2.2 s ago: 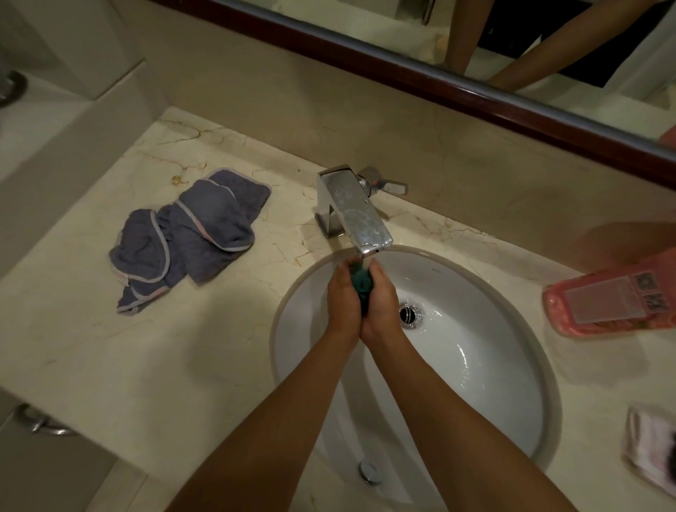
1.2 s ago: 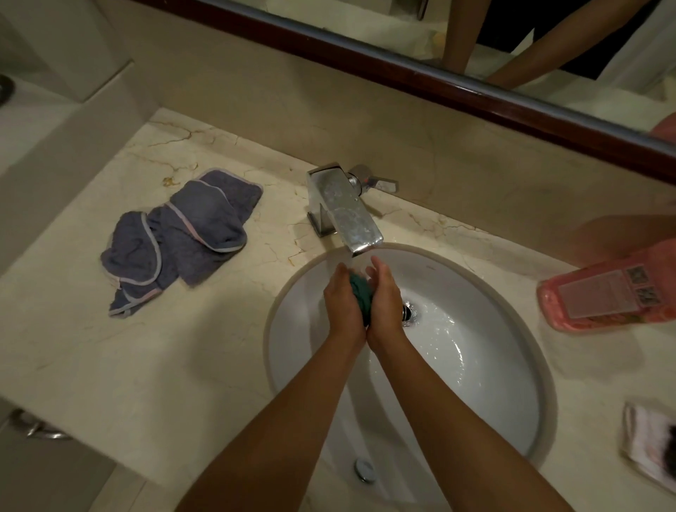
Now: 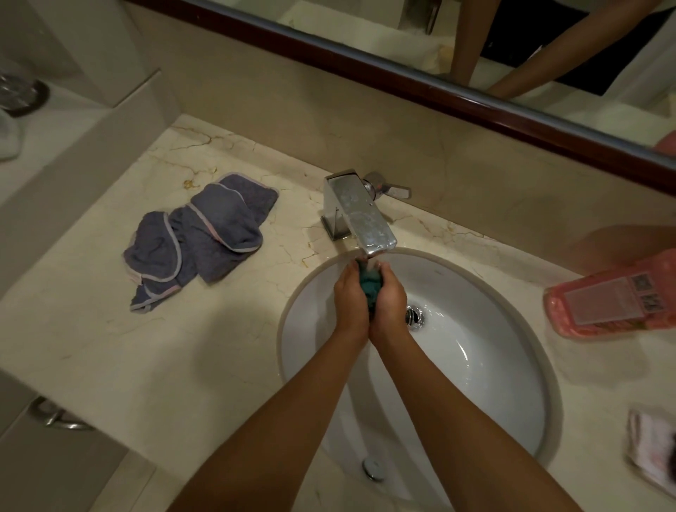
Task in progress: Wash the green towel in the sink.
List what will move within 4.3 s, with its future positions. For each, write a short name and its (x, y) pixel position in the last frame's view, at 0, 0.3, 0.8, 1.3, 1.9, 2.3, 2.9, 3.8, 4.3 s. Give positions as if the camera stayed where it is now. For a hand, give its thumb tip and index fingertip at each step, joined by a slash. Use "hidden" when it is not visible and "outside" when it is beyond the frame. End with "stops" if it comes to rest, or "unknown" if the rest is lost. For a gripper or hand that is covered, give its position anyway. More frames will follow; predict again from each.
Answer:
green towel: (371, 284) (379, 290) (379, 289) (393, 306) (511, 344) (581, 323) (586, 271) (560, 292) (613, 288)
left hand: (357, 267)/(374, 266) (359, 261)/(375, 264) (355, 255)/(378, 260) (371, 269)/(394, 281) (517, 288)/(519, 268) (632, 291)/(556, 287) (578, 217)/(573, 307) (546, 256)/(552, 328) (601, 223)/(616, 253)
right hand: (376, 264)/(360, 264) (418, 256)/(400, 248) (424, 190)/(410, 183) (430, 248)/(410, 238) (525, 295)/(482, 289) (594, 269)/(528, 273) (640, 236)/(560, 298) (592, 270)/(560, 318) (653, 263)/(613, 261)

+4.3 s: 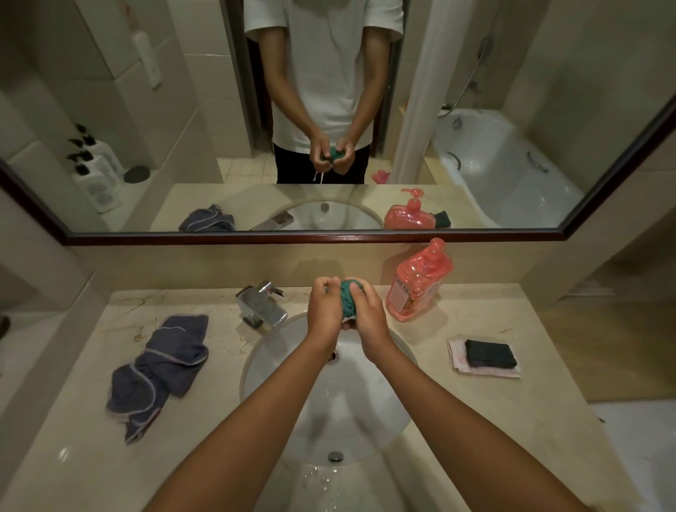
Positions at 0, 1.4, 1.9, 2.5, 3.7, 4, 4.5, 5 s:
green towel: (348, 299) (355, 318) (362, 310) (367, 289) (390, 310) (371, 294) (370, 332) (390, 294)
left hand: (334, 280)/(342, 287) (346, 293)/(356, 319) (349, 294)/(360, 320) (352, 276)/(368, 285) (367, 259)/(367, 272) (376, 250)/(368, 270) (384, 258)/(365, 285) (365, 272)/(348, 288)
right hand: (354, 286)/(343, 290) (365, 295)/(358, 313) (369, 299)/(360, 314) (370, 291)/(372, 272) (398, 267)/(397, 266) (393, 260)/(377, 266) (387, 270)/(388, 287) (426, 255)/(439, 259)

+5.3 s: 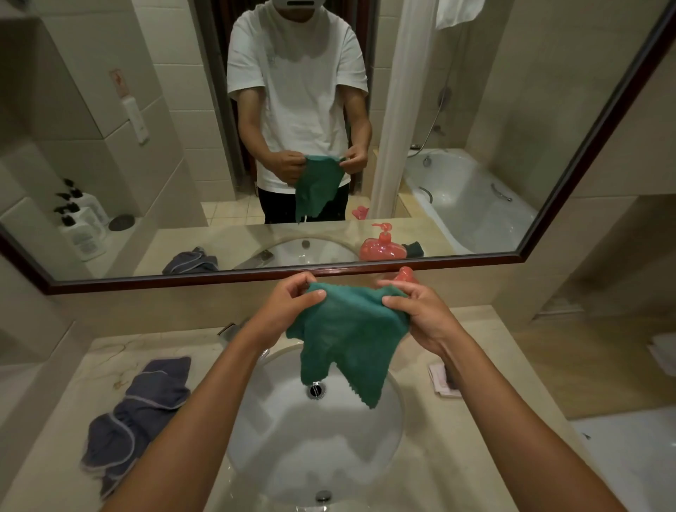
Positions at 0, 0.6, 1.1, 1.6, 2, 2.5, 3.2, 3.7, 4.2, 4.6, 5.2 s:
green towel: (350, 333) (357, 327) (349, 326) (348, 353) (339, 352) (348, 330) (332, 326) (357, 323) (346, 323) (353, 312) (357, 316)
left hand: (326, 293)/(317, 299) (318, 301)/(314, 303) (315, 293)/(319, 296) (348, 301)/(356, 305) (354, 311)/(356, 309) (344, 281)/(346, 284) (337, 272)/(334, 276) (358, 301)/(364, 307) (339, 277)/(354, 286) (343, 289)/(349, 290) (338, 284)/(339, 287)
right hand: (379, 301)/(375, 285) (396, 278)/(390, 280) (392, 298)/(393, 298) (356, 305)/(357, 307) (369, 293)/(355, 312) (361, 293)/(349, 292) (350, 310)/(343, 301) (379, 271)/(369, 266) (385, 280)/(352, 309) (370, 293)/(367, 292) (373, 291)/(384, 287)

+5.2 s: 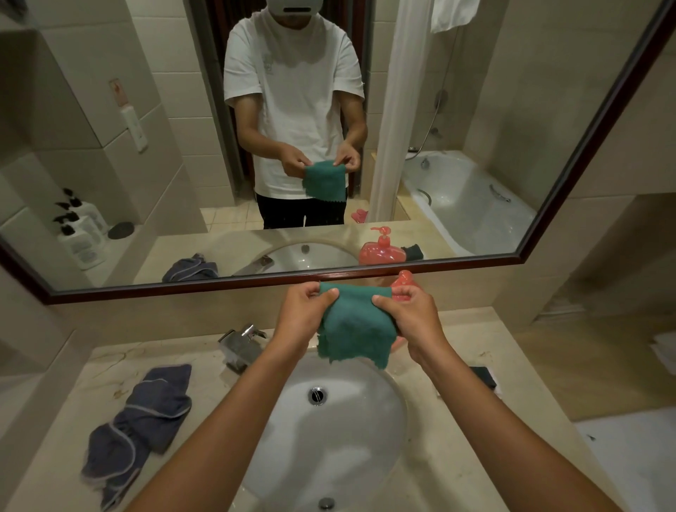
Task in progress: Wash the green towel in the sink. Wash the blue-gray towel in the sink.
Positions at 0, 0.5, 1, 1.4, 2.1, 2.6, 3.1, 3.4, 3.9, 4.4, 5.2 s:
green towel: (357, 322) (358, 323) (367, 316) (378, 329) (389, 320) (389, 322) (410, 330) (447, 339) (484, 370) (469, 376) (466, 376)
left hand: (337, 289)/(338, 293) (341, 305)/(346, 287) (357, 285)/(356, 291) (371, 305)/(378, 304) (377, 306)/(381, 294) (346, 280)/(374, 317) (403, 327)/(399, 318) (440, 333)/(438, 319) (468, 363)/(469, 361) (450, 372)/(446, 369) (457, 350)/(447, 337)
right hand: (372, 297)/(383, 292) (378, 312)/(378, 292) (389, 297)/(388, 298) (392, 296)/(389, 286) (401, 316)/(400, 301) (429, 294)/(400, 310) (427, 323)/(432, 300) (462, 339)/(453, 336) (502, 375)/(504, 368) (491, 375)/(492, 367) (483, 347)/(482, 337)

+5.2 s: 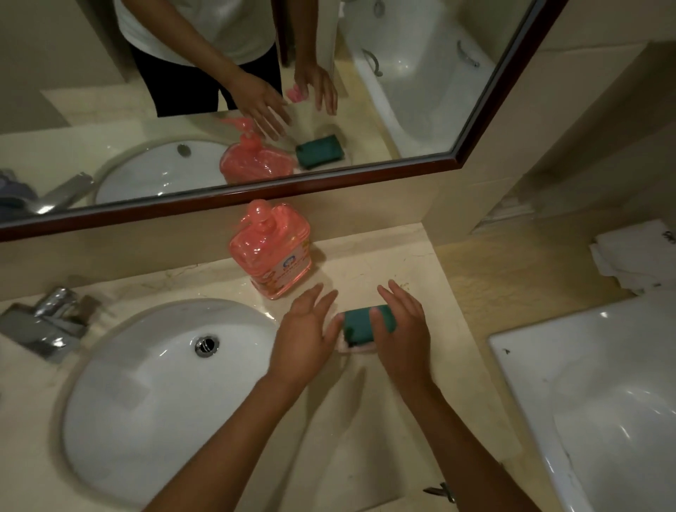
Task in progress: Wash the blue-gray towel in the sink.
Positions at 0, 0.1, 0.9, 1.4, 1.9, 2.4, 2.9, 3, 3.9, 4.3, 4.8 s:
blue-gray towel: outside outside outside outside (6, 398) (11, 400) (101, 371) (134, 361) (140, 402) (147, 400) (160, 396)
left hand: (339, 313)/(333, 290) (312, 316)/(305, 287) outside outside outside outside outside outside outside (22, 392)/(66, 385) (39, 386)/(84, 382)
right hand: (375, 306)/(380, 287) (355, 306)/(360, 281) outside outside outside outside (10, 359)/outside (53, 346)/(48, 376) (51, 415)/(52, 411) (58, 366)/(35, 395) (76, 323)/(78, 318)

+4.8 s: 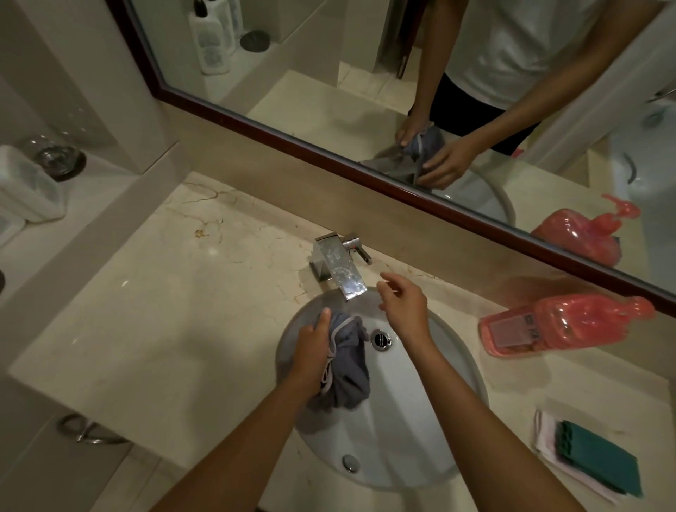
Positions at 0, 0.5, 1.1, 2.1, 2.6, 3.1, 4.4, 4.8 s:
blue-gray towel: (344, 361) (340, 345) (345, 347) (352, 341) (344, 341) (345, 333) (341, 334) (345, 327)
left hand: (325, 308)/(343, 324) (315, 293)/(334, 307) (315, 302)/(341, 312) (334, 309)/(344, 315) (328, 301)/(347, 309) (335, 307)/(342, 308) (334, 305)/(344, 311) (320, 307)/(321, 304)
right hand: (382, 282)/(377, 276) (372, 255)/(371, 248) (373, 324)/(340, 332) (369, 309)/(354, 316) (347, 306)/(340, 309) (355, 302)/(345, 308) (354, 301)/(336, 307) (368, 313)/(351, 319)

